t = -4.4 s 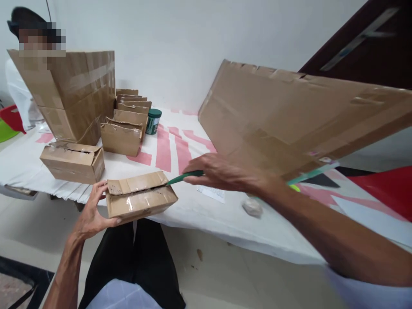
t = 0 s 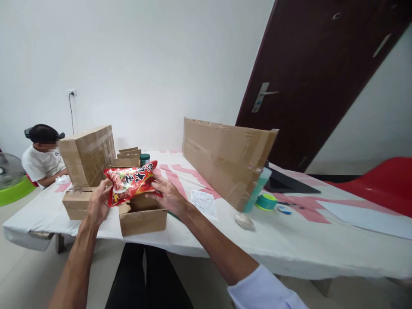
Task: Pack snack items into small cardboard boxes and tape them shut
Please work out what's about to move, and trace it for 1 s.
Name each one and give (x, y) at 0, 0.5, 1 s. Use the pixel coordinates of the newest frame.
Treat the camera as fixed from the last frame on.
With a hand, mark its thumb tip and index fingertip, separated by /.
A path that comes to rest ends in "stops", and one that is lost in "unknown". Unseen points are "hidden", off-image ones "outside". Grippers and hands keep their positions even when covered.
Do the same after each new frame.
left hand: (110, 182)/(115, 179) (121, 183)/(119, 179) (124, 191)/(121, 188)
right hand: (150, 183)/(145, 176) (141, 182)/(142, 182) (142, 191)/(146, 191)

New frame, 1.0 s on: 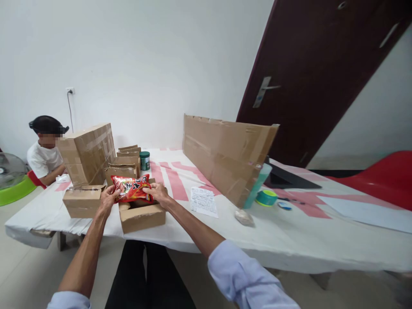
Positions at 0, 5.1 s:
small cardboard box: (142, 214) (151, 198)
red snack packet: (132, 189) (132, 169)
left hand: (123, 189)/(120, 186) (131, 178)/(128, 181)
right hand: (141, 189)/(145, 189) (165, 212)/(168, 193)

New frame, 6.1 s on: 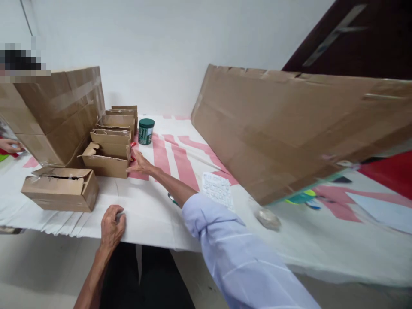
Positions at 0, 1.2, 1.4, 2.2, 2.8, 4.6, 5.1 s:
small cardboard box: (61, 189) (61, 189) (60, 191) (67, 193) (113, 213) (127, 228) (100, 236)
green utility knife: (174, 199) (184, 207) (184, 207) (185, 209) (186, 209) (200, 221) (200, 221)
left hand: (121, 216)/(123, 212) (101, 218)/(99, 211) (90, 199)/(74, 184) (35, 191)/(30, 194) (84, 222)/(79, 212) (109, 274)/(86, 224) (70, 273)/(71, 229)
right hand: (123, 170)/(127, 147) (189, 213)/(188, 208) (189, 214)/(188, 208) (189, 216)/(188, 210) (189, 216)/(188, 209) (164, 223)/(158, 208) (148, 274)/(146, 242)

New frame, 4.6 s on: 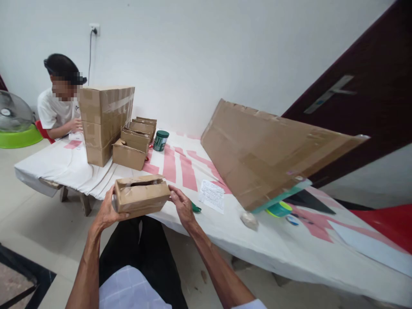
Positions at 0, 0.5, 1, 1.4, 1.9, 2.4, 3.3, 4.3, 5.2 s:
small cardboard box: (142, 196) (127, 196) (137, 189) (142, 190) (145, 195) (144, 197) (142, 195) (143, 190) (143, 190)
green utility knife: (194, 207) (194, 207) (194, 207) (194, 207) (183, 194) (169, 183) (170, 177) hidden (192, 202)
left hand: (129, 213)/(117, 182) (107, 204)/(103, 186) (119, 200)/(112, 181) (125, 189)/(119, 176) (128, 195)/(125, 181) (129, 198)/(125, 183) (128, 195)/(123, 179) (127, 204)/(121, 174) (133, 196)/(126, 176)
right hand: (171, 190)/(167, 186) (158, 211)/(158, 195) (168, 193)/(163, 182) (175, 193)/(172, 187) (186, 200)/(183, 197) (164, 183)/(160, 182) (170, 178)/(172, 181) (159, 181)/(157, 183) (165, 187)/(160, 190)

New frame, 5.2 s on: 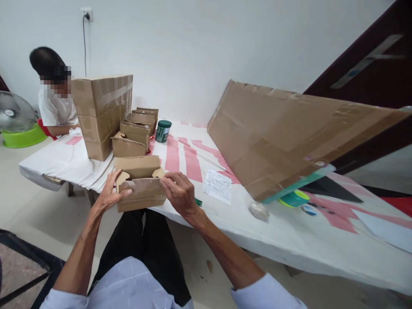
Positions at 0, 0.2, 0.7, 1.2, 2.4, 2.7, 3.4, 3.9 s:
left hand: (130, 191)/(123, 170) (130, 185)/(123, 172) (132, 189)/(124, 173) (133, 190)/(125, 173) (132, 190)/(123, 171) (132, 191)/(124, 171) (123, 181)/(122, 188) (124, 173)/(123, 180)
right hand: (163, 180)/(158, 184) (153, 179)/(148, 184) (130, 178)/(131, 182) (132, 174)/(132, 178) (128, 178)/(127, 181) (127, 178)/(126, 181) (127, 183)/(127, 191) (121, 210)/(121, 218)

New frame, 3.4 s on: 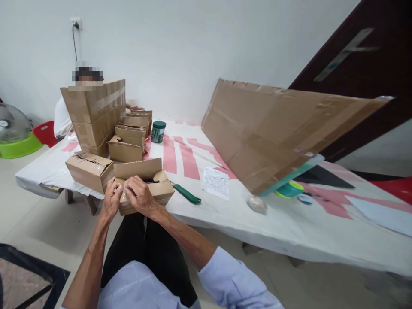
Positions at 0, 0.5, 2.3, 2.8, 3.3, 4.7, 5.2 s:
small cardboard box: (144, 188) (143, 183) hidden hidden (135, 178) (141, 187) (141, 188)
right hand: (125, 187)/(126, 195) (121, 215)/(121, 223) (259, 186)/(264, 194) (260, 190)/(265, 183) (259, 195)/(257, 190) (152, 188)/(147, 186) (149, 194)/(143, 187)

